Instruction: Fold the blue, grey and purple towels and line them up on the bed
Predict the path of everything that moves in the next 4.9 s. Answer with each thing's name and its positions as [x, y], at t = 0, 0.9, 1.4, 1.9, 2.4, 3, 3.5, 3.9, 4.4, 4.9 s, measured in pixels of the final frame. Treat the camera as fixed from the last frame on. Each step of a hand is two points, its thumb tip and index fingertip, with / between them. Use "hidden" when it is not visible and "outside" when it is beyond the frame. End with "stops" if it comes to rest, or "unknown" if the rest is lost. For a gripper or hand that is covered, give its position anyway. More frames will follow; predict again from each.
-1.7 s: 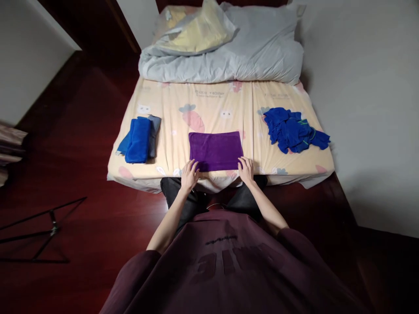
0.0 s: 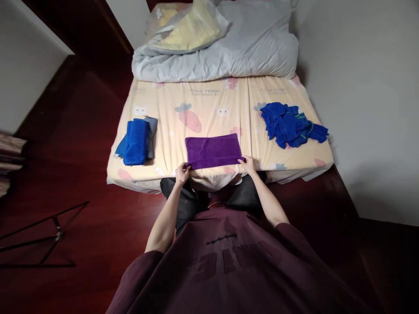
left hand: [190, 166]/[190, 165] [188, 168]/[188, 169] [188, 168]/[186, 163] [207, 173]/[211, 167] [206, 173]/[212, 162] [193, 172]/[200, 165] [187, 175]/[193, 166] [187, 173]/[189, 168] [187, 176]/[195, 167] [187, 168]/[188, 165]
right hand: [238, 159]/[239, 159] [240, 159]/[245, 164] [241, 158]/[242, 158] [232, 165]/[227, 162] [231, 168]/[223, 160] [240, 164]/[230, 159] [243, 163]/[238, 157] [243, 164]/[238, 158] [241, 162]/[235, 159] [238, 159]/[239, 159]

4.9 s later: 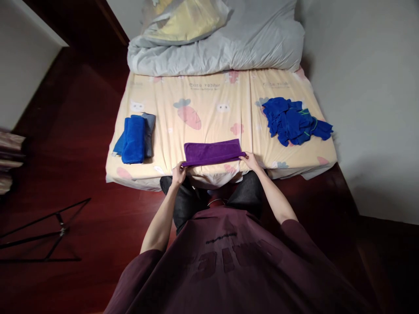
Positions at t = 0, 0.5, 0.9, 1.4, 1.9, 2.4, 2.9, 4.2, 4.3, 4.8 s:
left hand: [186, 166]/[187, 163] [186, 165]/[186, 167] [188, 166]/[185, 161] [196, 169]/[197, 160] [193, 170]/[197, 159] [194, 165]/[198, 157] [192, 168]/[199, 160] [190, 163]/[188, 161] stops
right hand: [238, 157]/[239, 157] [239, 157]/[240, 158] [239, 157]/[240, 155] [237, 158]/[230, 153] [235, 163]/[229, 156] [235, 160]/[228, 153] [237, 162]/[229, 157] [237, 155]/[239, 157] stops

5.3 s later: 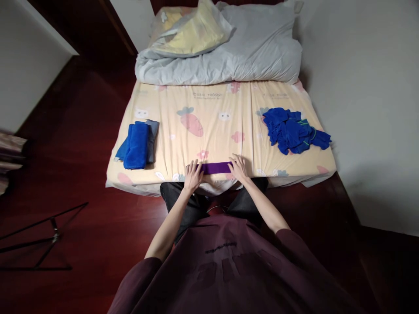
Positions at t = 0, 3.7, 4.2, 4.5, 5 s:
purple towel: [215, 167] [143, 133] [142, 134] [143, 134] [162, 130]
left hand: [203, 172]/[202, 162] [146, 127]/[145, 120] [145, 128]/[145, 120] [147, 128]/[142, 118] [139, 145]/[111, 125]

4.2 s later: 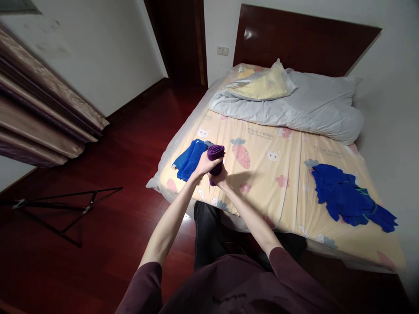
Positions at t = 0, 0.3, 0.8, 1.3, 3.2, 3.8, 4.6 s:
purple towel: [215, 161] [216, 162] [224, 158] [216, 165] stops
blue towel: hidden hidden hidden hidden [357, 185] [314, 182] [266, 212]
left hand: [223, 159]/[223, 152] [224, 160]/[222, 150] [209, 170]/[195, 147] [210, 173]/[200, 158] unknown

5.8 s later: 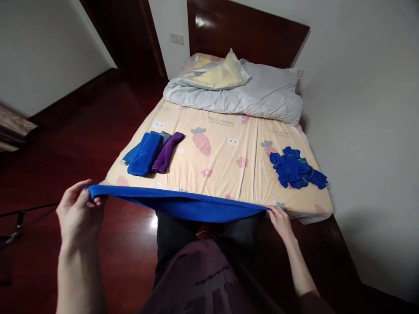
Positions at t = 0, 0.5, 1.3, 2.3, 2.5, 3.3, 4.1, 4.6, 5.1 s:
blue towel: [183, 204] [209, 200] [228, 162] [223, 171] stops
left hand: [92, 180]/[91, 182] [118, 196]/[116, 186] [153, 125]/[157, 127] [168, 184]/[174, 185] [164, 189]/[170, 190] [210, 181]/[212, 172] [210, 180]/[212, 172] [188, 173]/[187, 165] [186, 152]/[189, 149]
right hand: [270, 209]/[263, 208] [314, 205]/[309, 204] [311, 163]/[309, 161] [273, 198]/[269, 197] [275, 202]/[271, 202] [211, 180]/[211, 172] [260, 182]/[261, 177] stops

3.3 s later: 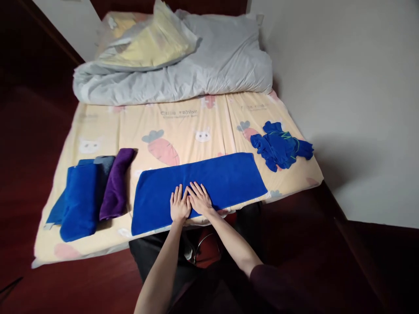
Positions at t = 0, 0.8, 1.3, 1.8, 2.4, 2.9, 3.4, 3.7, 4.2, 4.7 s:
left hand: [189, 199]/[188, 187] [188, 197]/[188, 186] [157, 201]/[152, 191] [144, 173]/[148, 166] [163, 182]/[161, 173] [163, 182]/[157, 173] unknown
right hand: [190, 198]/[186, 188] [247, 178]/[247, 170] [248, 177]/[247, 171] [247, 177]/[247, 171] [248, 177]/[246, 171] [247, 176]/[245, 168] [182, 184]/[181, 174] [228, 165]/[228, 157] [243, 158]/[243, 152] [245, 175]/[244, 165]

